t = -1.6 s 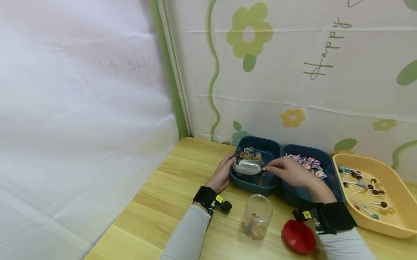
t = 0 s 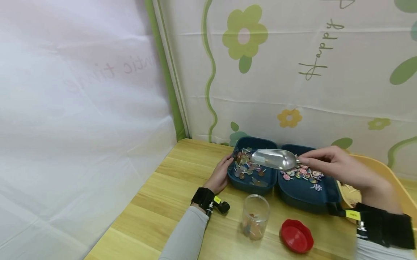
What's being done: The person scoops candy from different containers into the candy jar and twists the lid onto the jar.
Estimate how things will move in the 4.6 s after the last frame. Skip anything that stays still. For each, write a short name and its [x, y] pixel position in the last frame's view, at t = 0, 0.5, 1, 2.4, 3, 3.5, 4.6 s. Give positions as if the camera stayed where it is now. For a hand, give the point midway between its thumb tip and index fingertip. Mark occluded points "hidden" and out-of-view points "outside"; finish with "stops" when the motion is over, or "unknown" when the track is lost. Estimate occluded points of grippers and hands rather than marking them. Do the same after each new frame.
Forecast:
metal scoop: [277, 159] [295, 193] [294, 189] [247, 169] [248, 164] [249, 162] [289, 161]
right hand: [304, 164] [324, 187] [319, 185] [262, 172] [265, 168] [266, 166] [323, 166]

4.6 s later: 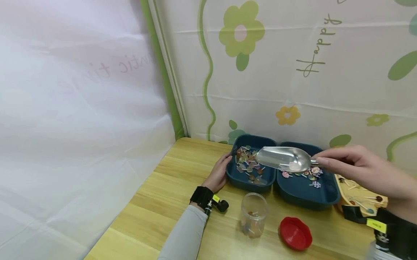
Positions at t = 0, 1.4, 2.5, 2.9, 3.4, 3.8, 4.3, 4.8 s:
metal scoop: [287, 159] [287, 176] [245, 169] [244, 166] [248, 163] [253, 158] [263, 148] [281, 158]
pale yellow lollipop: hidden hidden hidden hidden [235, 162] [237, 157] [256, 150] [285, 164]
right hand: [321, 164] [313, 175] [259, 171] [262, 169] [266, 166] [271, 162] [287, 154] [312, 161]

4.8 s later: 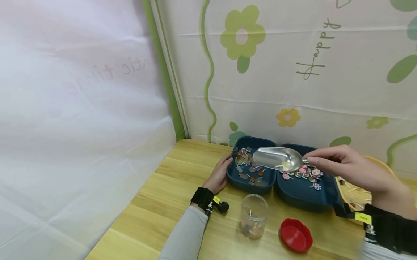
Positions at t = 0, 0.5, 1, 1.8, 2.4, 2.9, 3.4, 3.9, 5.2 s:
metal scoop: [281, 159] [291, 187] [292, 199] [284, 170] [263, 170] [246, 172] [247, 174] [247, 169] [268, 146]
pale yellow lollipop: [285, 165] [296, 194] [257, 210] hidden hidden hidden hidden hidden hidden
pink lollipop: hidden hidden hidden hidden hidden hidden hidden [232, 170] [277, 151]
right hand: [312, 162] [323, 182] [320, 192] [302, 171] [273, 169] [260, 173] [262, 175] [264, 171] [294, 153]

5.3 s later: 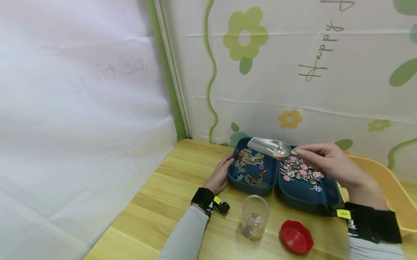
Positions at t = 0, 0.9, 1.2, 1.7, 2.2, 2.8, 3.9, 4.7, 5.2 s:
metal scoop: [272, 148] [298, 193] [295, 199] [290, 178] [279, 169] [249, 173] [247, 167] [248, 166] [261, 159]
pink lollipop: [278, 154] [309, 196] [288, 201] hidden hidden hidden hidden hidden hidden
right hand: [300, 155] [333, 186] [325, 191] [319, 177] [301, 169] [261, 173] [265, 170] [266, 169] [282, 164]

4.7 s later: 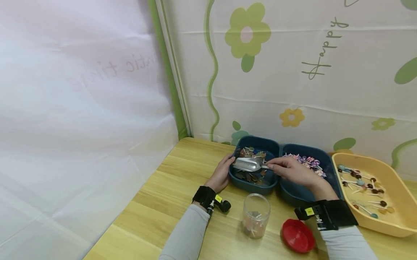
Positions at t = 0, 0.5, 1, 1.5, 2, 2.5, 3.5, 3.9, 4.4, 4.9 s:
metal scoop: [250, 165] [262, 158] [274, 163] [251, 173] [247, 170] [250, 160] [270, 150] [287, 187] [289, 199] [275, 166]
right hand: [268, 168] [284, 163] [300, 165] [265, 174] [264, 171] [268, 165] [300, 156] [319, 181] [314, 194] [292, 168]

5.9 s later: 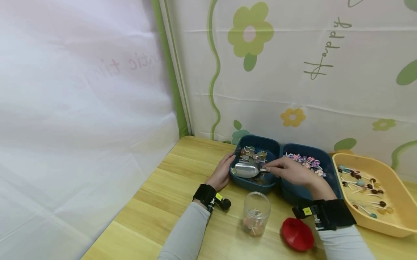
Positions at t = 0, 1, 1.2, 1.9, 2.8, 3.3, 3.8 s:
metal scoop: [248, 170] [253, 159] [259, 150] [290, 187] [290, 182] [275, 169] [251, 170]
yellow lollipop: [235, 170] [244, 160] [250, 150] [298, 191] hidden hidden hidden
right hand: [267, 170] [273, 162] [283, 156] [324, 182] [319, 179] [287, 169] [265, 171]

